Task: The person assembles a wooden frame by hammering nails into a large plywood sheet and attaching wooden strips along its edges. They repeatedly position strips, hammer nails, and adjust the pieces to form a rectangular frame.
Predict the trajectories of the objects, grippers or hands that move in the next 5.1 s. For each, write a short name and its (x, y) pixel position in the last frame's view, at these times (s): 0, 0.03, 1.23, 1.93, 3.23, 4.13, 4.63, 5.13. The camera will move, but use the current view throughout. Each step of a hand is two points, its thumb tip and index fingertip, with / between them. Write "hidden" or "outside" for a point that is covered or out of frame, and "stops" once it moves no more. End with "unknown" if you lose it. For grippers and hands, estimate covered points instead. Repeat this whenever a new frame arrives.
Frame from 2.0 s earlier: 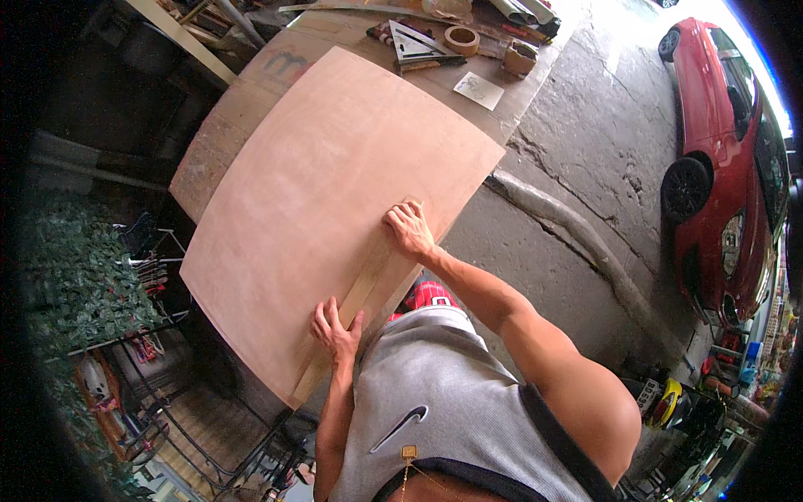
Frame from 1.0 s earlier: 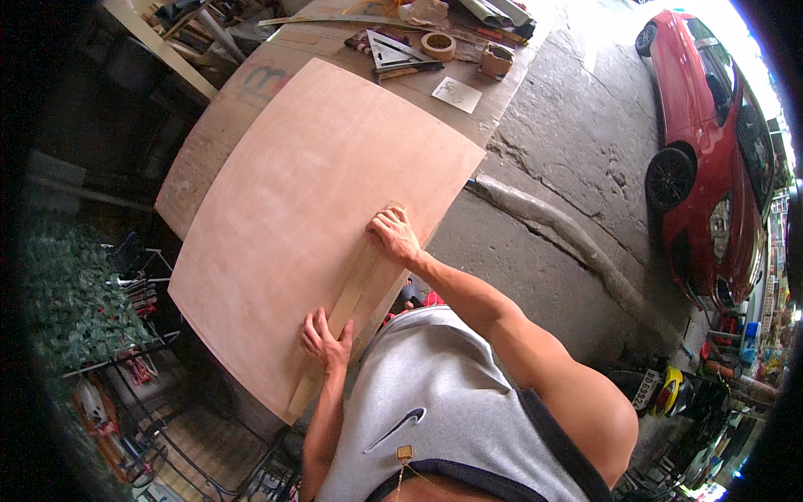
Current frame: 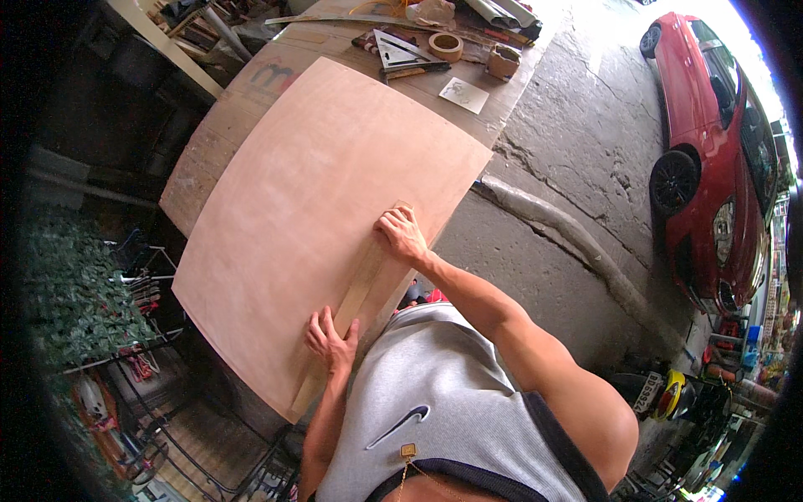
large plywood sheet: (320, 216) (320, 216) (320, 216) (320, 216) (320, 216) (319, 218) (314, 233) (313, 235)
short wooden strip: (355, 297) (355, 297) (355, 293) (358, 295) (399, 91) (391, 90) (384, 110) (385, 113)
left hand: (357, 322)/(326, 308) (357, 321)/(326, 307) (357, 316)/(327, 304) (357, 323)/(333, 317) (363, 222)/(331, 230) (296, 390)/(290, 376) (301, 387)/(282, 390) (284, 406)/(284, 395)
right hand: (376, 235)/(378, 228) (375, 234)/(378, 228) (377, 228)/(378, 221) (467, 96)/(465, 93) (474, 151)/(474, 135) (451, 140)/(461, 126) (447, 164)/(458, 151) (446, 165)/(457, 152)

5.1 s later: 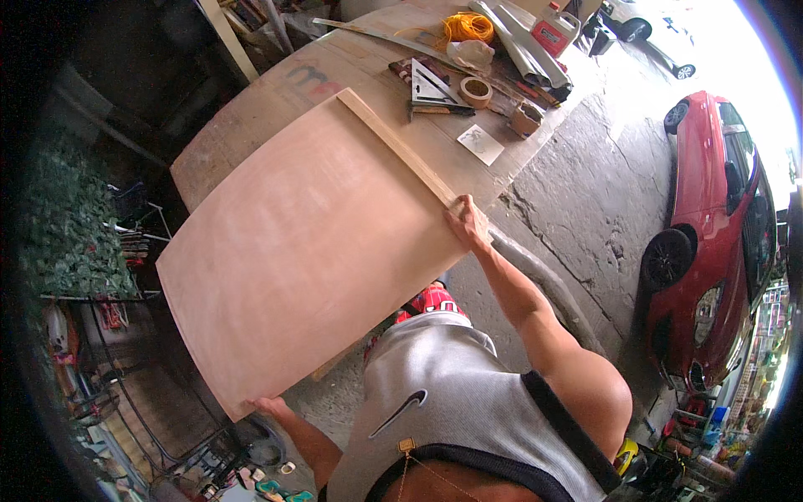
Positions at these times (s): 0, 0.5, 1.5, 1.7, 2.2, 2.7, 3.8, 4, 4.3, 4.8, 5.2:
large plywood sheet: (307, 246) (309, 248) (313, 241) (311, 234) (311, 234) (311, 234) (303, 244) (300, 239) (300, 241) (292, 234) (318, 236)
short wooden strip: (401, 151) (418, 123) (424, 141) (424, 141) (424, 141) (424, 141) (424, 141) (424, 141) (424, 141) (438, 150) (439, 147)
long wooden strip: hidden hidden (361, 336) (360, 343) (364, 330) (364, 156) (389, 100) (403, 93) (405, 93) (413, 106) (413, 106)
left hand: (242, 397)/(244, 387) (247, 390)/(240, 382) (259, 393)/(250, 394) (267, 403)/(251, 402) (227, 379)/(228, 372) (296, 245)/(282, 247) (342, 338)/(348, 342) (333, 340)/(336, 344) (317, 343)/(320, 346) (273, 364)/(279, 365) (243, 377)/(247, 372)
right hand: (446, 213)/(460, 202) (451, 185)/(464, 177) (463, 234)/(465, 235) (463, 241)/(465, 246) (496, 266)/(492, 255) (485, 200)/(481, 194) (441, 173)/(442, 169) (447, 181)/(451, 177) (443, 184)/(452, 166) (454, 229)/(465, 214) (455, 239)/(470, 223)

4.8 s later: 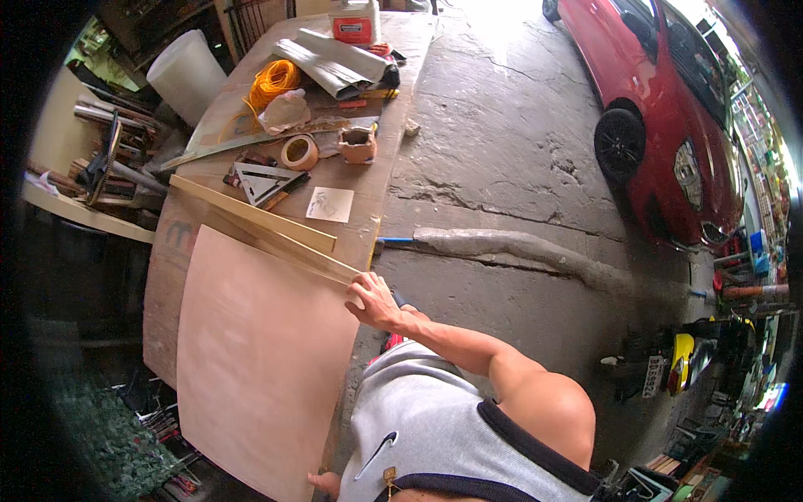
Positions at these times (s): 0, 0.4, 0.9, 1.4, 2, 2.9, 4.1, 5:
large plywood sheet: (257, 358) (261, 367) (198, 385) (210, 366) (256, 360) (231, 283) (231, 283) hidden
folded white sack: (331, 63) (331, 63) (331, 63) (331, 63) (331, 63) (331, 63) (299, 74) (252, 135)
left hand: (307, 464)/(313, 460) (292, 484)/(295, 478) outside/(218, 498) (227, 490)/(228, 485) (299, 473)/(302, 470) (288, 266)/(264, 287) (284, 56)/(285, 62) (446, 36)/(437, 31)
right hand: (349, 305)/(348, 287) (356, 313)/(358, 292) (267, 259)/(266, 234) (287, 250)/(283, 234) (369, 299)/(367, 293) (462, 184)/(462, 182) (503, 108)/(503, 113) (523, 57)/(523, 60)

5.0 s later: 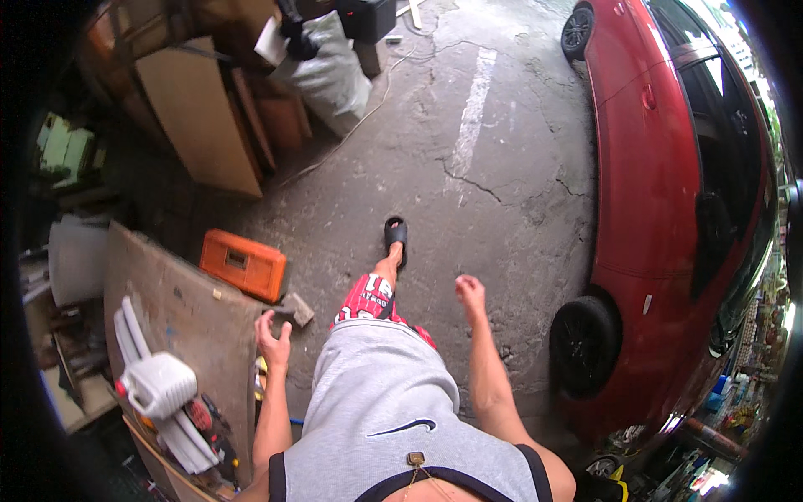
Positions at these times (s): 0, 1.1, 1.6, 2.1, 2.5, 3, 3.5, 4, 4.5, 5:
long pale wooden strip: hidden (411, 2) (411, 2) (411, 10) outside outside (521, 38) (553, 295) (484, 428) outside
left hand: (284, 327)/(270, 314) (437, 149)/(431, 155) (438, 49)/(428, 53) (417, 32)/(407, 32) (427, 20)/(420, 20) (460, 15)/(453, 14) (538, 89)/(529, 88) (625, 270)/(618, 278) (514, 382)/(515, 382) outside
right hand: (456, 281)/(458, 278) (563, 101)/(563, 106) (459, 9)/(460, 9) outside outside (485, 24)/(485, 29) (464, 59)/(466, 66) (433, 238)/(430, 237) (385, 411)/(377, 404) (301, 481)/(292, 476)

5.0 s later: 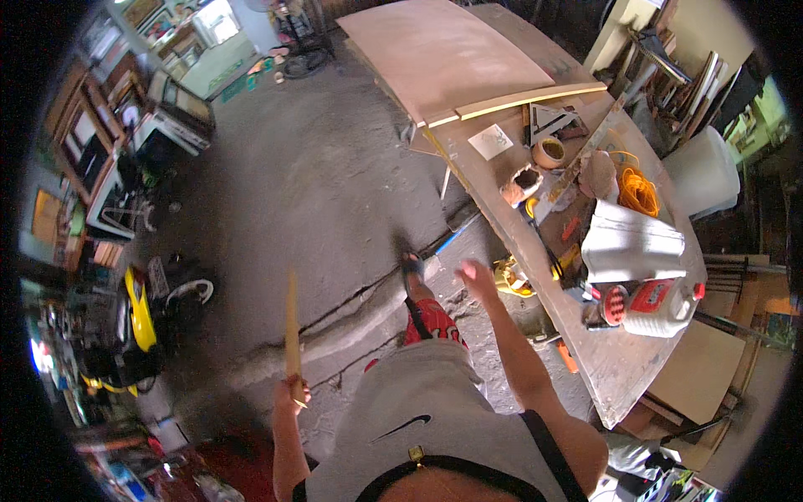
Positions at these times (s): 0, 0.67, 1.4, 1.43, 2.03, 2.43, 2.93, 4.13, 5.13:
large plywood sheet: (439, 53) (439, 53) (424, 44) (423, 43) (436, 62) (435, 58) (441, 53) outside (425, 57)
long wooden strip: (533, 95) (529, 93) (497, 46) stops
long pale wooden strip: (292, 336) (274, 178) (284, 93) (285, 93) (298, 89) (294, 92) (289, 95) (295, 106) (297, 121)
left hand: (293, 375)/(300, 378) (252, 191)/(259, 192) (269, 108)/(276, 114) (271, 107)/(278, 113) (286, 105)/(291, 111) (282, 107)/(289, 113) (279, 109)/(285, 113) (279, 123)/(284, 123) (275, 138)/(282, 137)
right hand: (453, 271)/(462, 260) (431, 160)/(441, 142) (421, 152)/(428, 126) (420, 151)/(429, 125) (441, 144)/(452, 169) (454, 125)/(442, 137) (464, 113)/(449, 126) outside/(528, 6) (535, 0)/outside

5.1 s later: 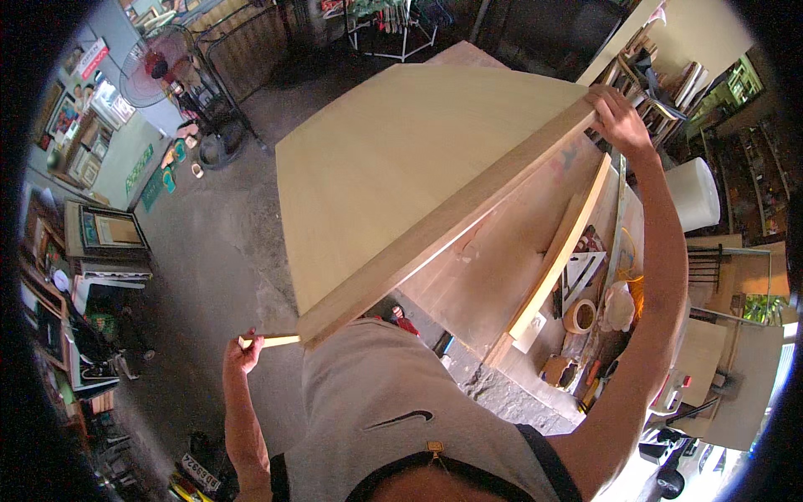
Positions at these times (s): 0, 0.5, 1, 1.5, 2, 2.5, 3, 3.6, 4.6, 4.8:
large plywood sheet: (395, 169) (418, 185) (403, 185) stops
long pale wooden strip: (274, 340) (275, 348) (241, 320) (185, 259) (317, 139) (339, 248) (354, 245) (331, 225) (324, 233) (323, 237)
left hand: (245, 334)/(252, 331) (229, 345)/(247, 346) (170, 322)/(184, 312) (99, 265)/(111, 250) (196, 192)/(259, 98) (276, 214)/(287, 196) (296, 211)/(317, 193) (255, 151)/(243, 135) (237, 152)/(239, 154) (236, 150)/(239, 153)
right hand: (592, 121)/(592, 98) (579, 190)/(572, 170) (427, 328)/(438, 311) (403, 315)/(419, 303) (267, 201)/(283, 198) (410, 306)/(413, 304) (462, 343)/(473, 359) (484, 348)/(489, 359) (490, 352)/(490, 362) (491, 357)/(492, 366)

